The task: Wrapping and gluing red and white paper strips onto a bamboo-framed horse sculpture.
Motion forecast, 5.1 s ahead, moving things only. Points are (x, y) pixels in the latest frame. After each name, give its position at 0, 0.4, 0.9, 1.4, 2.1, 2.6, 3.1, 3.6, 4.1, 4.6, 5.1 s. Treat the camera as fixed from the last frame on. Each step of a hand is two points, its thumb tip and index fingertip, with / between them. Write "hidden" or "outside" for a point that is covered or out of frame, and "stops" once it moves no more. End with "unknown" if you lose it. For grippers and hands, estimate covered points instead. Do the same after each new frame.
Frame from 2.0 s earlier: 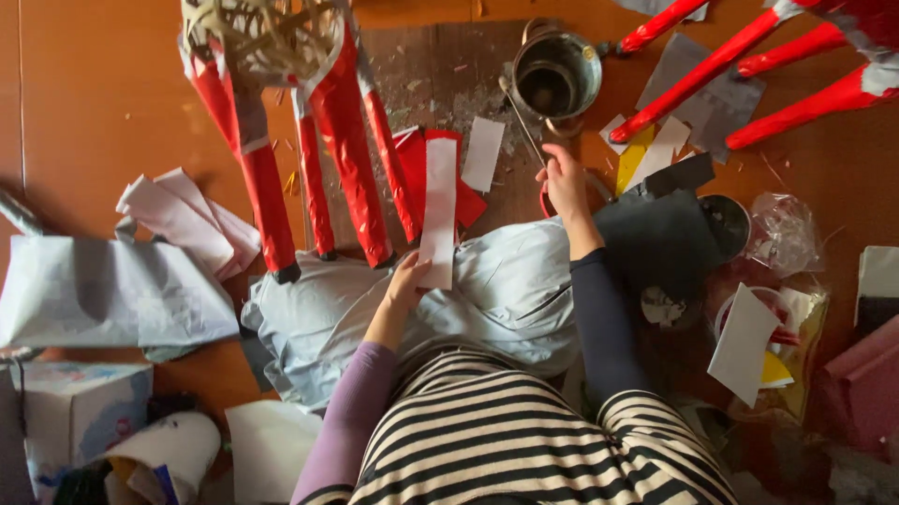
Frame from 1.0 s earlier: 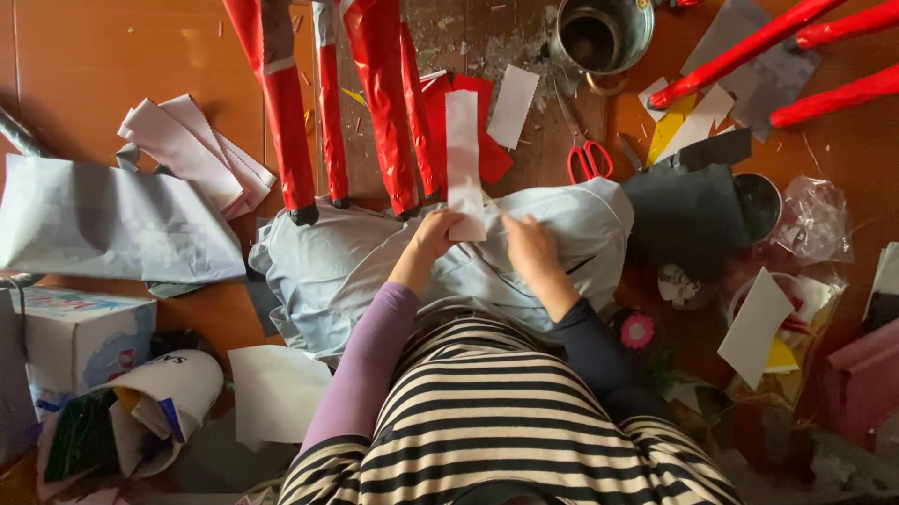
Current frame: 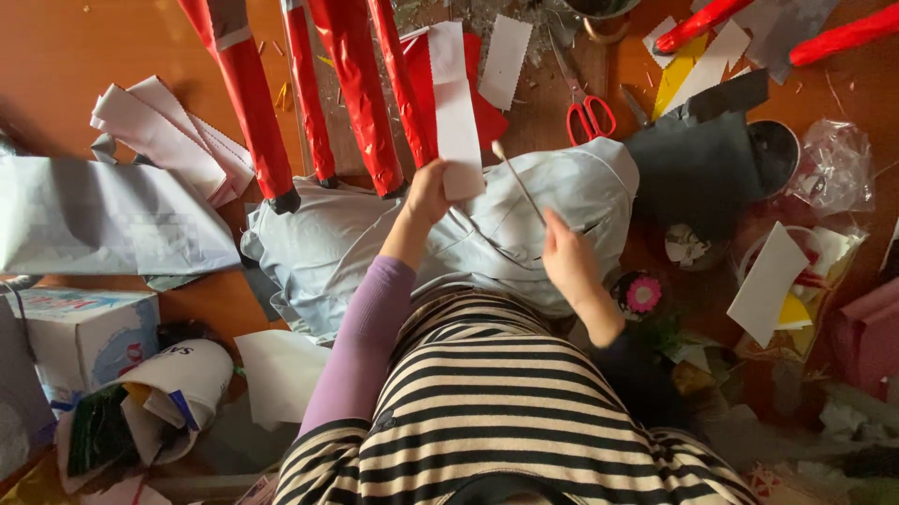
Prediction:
thin glue applicator stick: (521, 185) (467, 98) (483, 102) (583, 7) (558, 95) stops
long red-and-white paper strip: (455, 112) (464, 151) (460, 154) (458, 154) (497, 132) (425, 153) (334, 276) (296, 59) (271, 21) (266, 3) outside
left hand: (446, 158)/(464, 157) (452, 198)/(471, 200) (450, 199)/(469, 201) (456, 205)/(465, 197) (492, 159)/(495, 107) (392, 156)/(396, 90) (286, 262)/(271, 247) (249, 85)/(241, 69) (142, 57)/(144, 53) (190, 3)/(200, 7) (250, 2)/outside
right hand: (545, 230)/(543, 211) (489, 135)/(480, 117) (501, 137)/(495, 118) (582, 66)/(588, 41) (512, 181)/(518, 141) (492, 221)/(492, 189) (409, 287)/(404, 286) outside outside outside outside

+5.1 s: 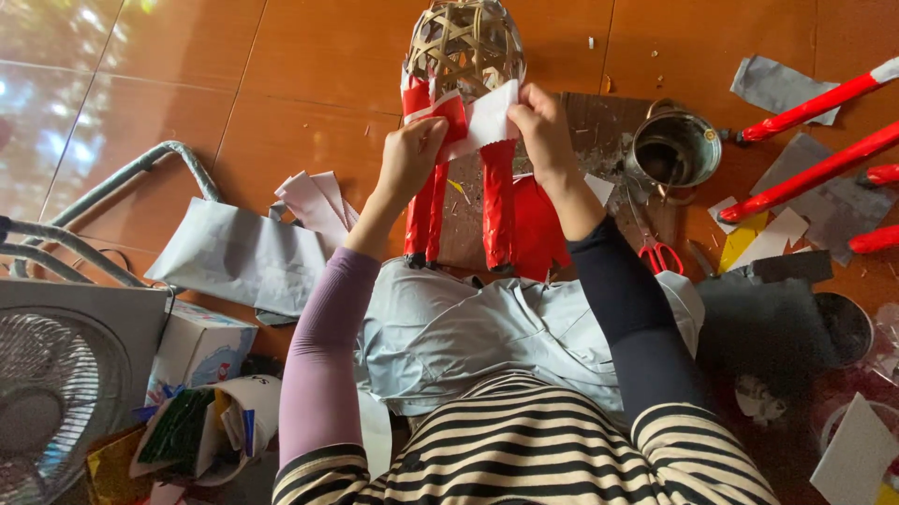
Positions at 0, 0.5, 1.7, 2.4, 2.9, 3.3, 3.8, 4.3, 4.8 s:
bamboo horse frame with red legs: (461, 105) (454, 106) (477, 98) (493, 84) (491, 91) (496, 93) (501, 99) (508, 104) (503, 119)
long red-and-white paper strip: (468, 122) (465, 133) (479, 124) (464, 80) (441, 85) (441, 92) (439, 101) (445, 105) (439, 122)
left hand: (442, 127)/(440, 120) (449, 136)/(449, 121) (453, 127)/(458, 105) (475, 133)/(470, 109) (461, 113)/(455, 111) (462, 127)/(448, 138) (447, 121)/(448, 111) (445, 121)/(448, 111) (427, 121)/(429, 109)
right hand: (510, 105)/(501, 108) (518, 130)/(514, 136) (551, 127)/(545, 133) (474, 65)/(470, 75) (487, 89)/(480, 77) (487, 101)/(489, 94) (501, 99)/(508, 73) (469, 123)/(492, 94) (488, 114)/(478, 107)

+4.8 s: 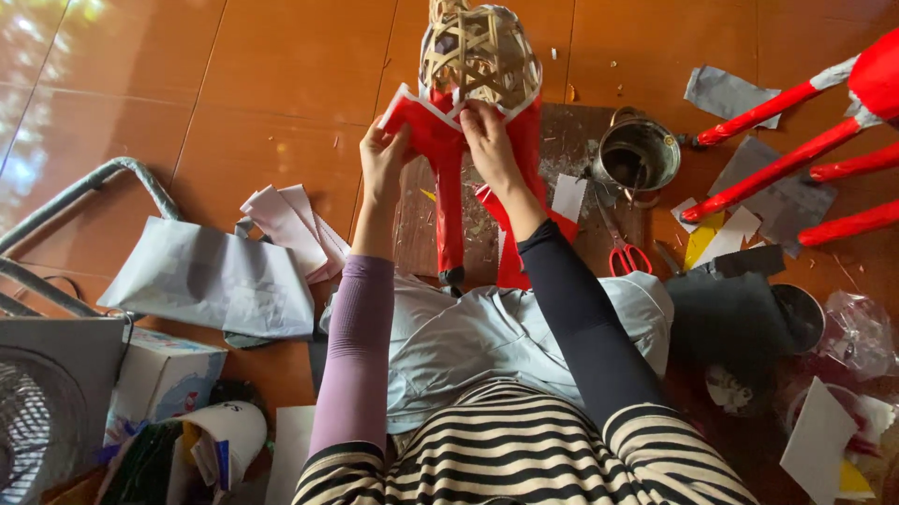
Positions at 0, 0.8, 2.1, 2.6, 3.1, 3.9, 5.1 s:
bamboo horse frame with red legs: (480, 119) (472, 138) (462, 146) (464, 146) (455, 145) (430, 153) (408, 186)
long red-and-white paper strip: (424, 123) (400, 151) (395, 159) (403, 158) (399, 138) stops
left hand: (404, 123)/(405, 111) (399, 125)/(407, 120) (398, 137)/(405, 124) (390, 146)/(396, 120) (405, 202)/(385, 179) (403, 260)/(391, 214) (454, 323)/(461, 314)
right hand: (464, 114)/(454, 107) (442, 139)/(449, 141) (448, 151)/(452, 167) (445, 141)/(449, 166) (477, 192)/(481, 162) (452, 254)/(460, 225) (525, 260)/(529, 252)

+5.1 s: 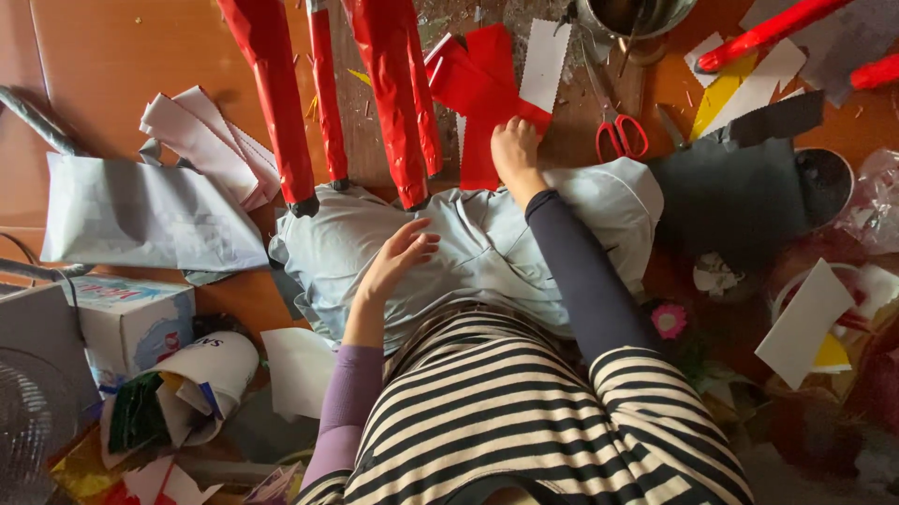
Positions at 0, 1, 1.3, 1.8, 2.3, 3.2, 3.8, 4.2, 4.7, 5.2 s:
thin glue applicator stick: (591, 73) (630, 44) (582, 78) (521, 169) (471, 169) (493, 248) (486, 197) (457, 156) (456, 152) (490, 163)
red-and-white paper strip: (485, 126) (474, 151) (469, 154) (457, 162) (466, 173) (454, 160) (458, 171) (460, 177) (463, 176) (462, 185)
left hand: (422, 239)/(430, 221) (460, 194)/(455, 187) (446, 194)/(445, 188) (456, 198)/(463, 189) (473, 213)/(469, 206) (445, 186)/(454, 180) (448, 203)/(461, 196) (453, 211)/(468, 206) stops
right hand: (503, 134)/(508, 121) (611, 90)/(621, 74) (603, 129)/(607, 110) (539, 188)/(529, 182) (493, 208)/(482, 190) (520, 281)/(517, 270) (521, 250)/(508, 220) (488, 201)/(474, 173) (480, 192)/(470, 170) (513, 200)/(505, 181)

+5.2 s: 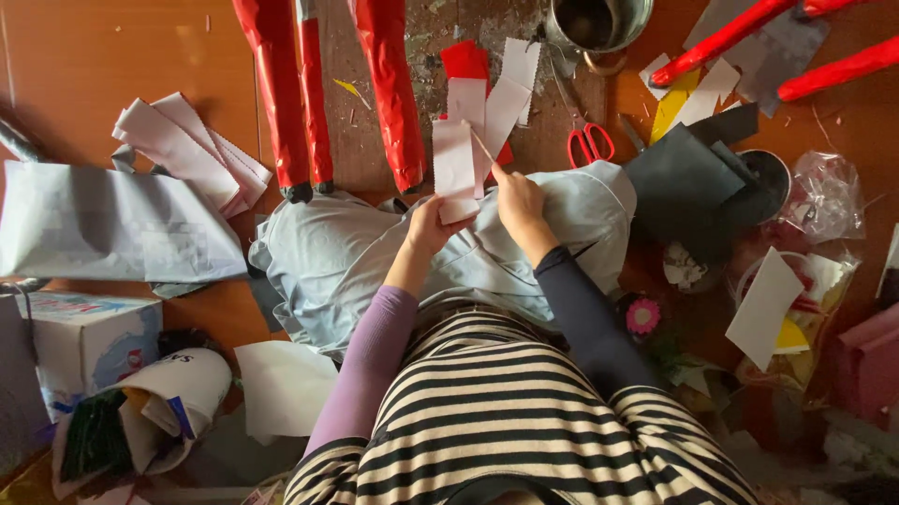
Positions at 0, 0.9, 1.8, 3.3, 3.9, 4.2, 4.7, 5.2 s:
bamboo horse frame with red legs: (330, 77) (330, 77) (330, 77) outside stops
thin glue applicator stick: (482, 146) hidden (443, 179) (443, 179) (443, 179) (443, 179) (443, 179) hidden
red-and-white paper strip: (454, 170) (480, 159) (415, 134) outside outside outside outside outside
left hand: (442, 193)/(459, 190) (452, 161)/(475, 152) (353, 131)/(337, 110) outside outside outside outside outside
right hand: (505, 181)/(496, 164) (511, 189)/(503, 180) (482, 141)/(477, 124) outside outside outside outside outside

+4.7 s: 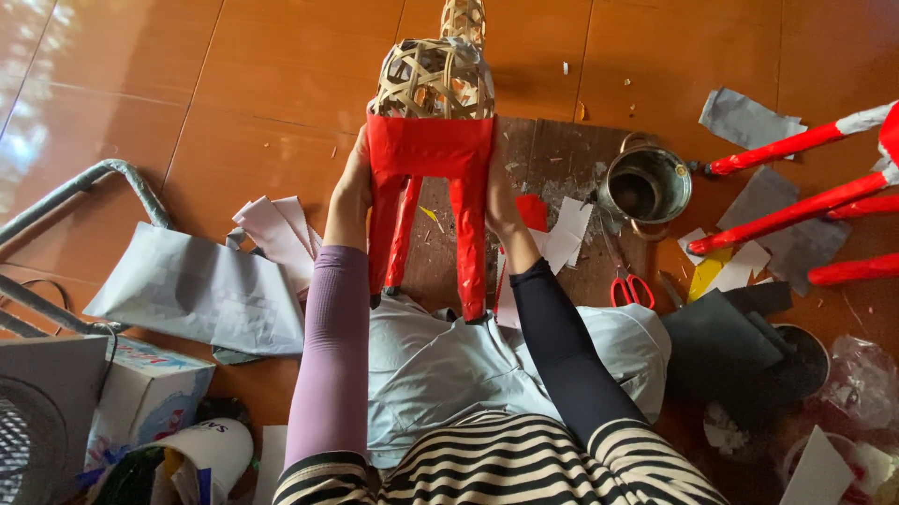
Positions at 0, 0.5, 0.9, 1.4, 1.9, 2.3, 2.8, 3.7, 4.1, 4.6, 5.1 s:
bamboo horse frame with red legs: (431, 149) (428, 146) (434, 144) (443, 218) stops
thin glue applicator stick: (499, 292) hidden hidden hidden (532, 278) (585, 259) (565, 263) (530, 269) (519, 279) (545, 316) (533, 325)
red-and-white paper strip: (506, 297) (506, 297) (506, 297) (506, 297) (506, 297) (534, 263) (534, 256) (514, 271) (510, 275) (516, 258) (515, 262)
left hand: (370, 118)/(402, 124) (365, 117)/(397, 130) (372, 120)/(400, 127) (331, 140)/(351, 136) (459, 332)/(466, 326) (512, 307)/(487, 296) (504, 305)/(500, 296) (506, 309)/(504, 299) (511, 314)/(515, 310) (509, 294)/(515, 289) (504, 287)/(513, 281)
right hand: (503, 148)/(477, 129) (485, 160)/(473, 145) (501, 164)/(504, 133) (507, 188)/(502, 170) (533, 327)/(538, 299) (586, 304)/(586, 281) (664, 193)/(663, 190) (553, 299)/(546, 287) (540, 320)/(533, 303) (566, 362)/(564, 350) (553, 369)/(550, 356)

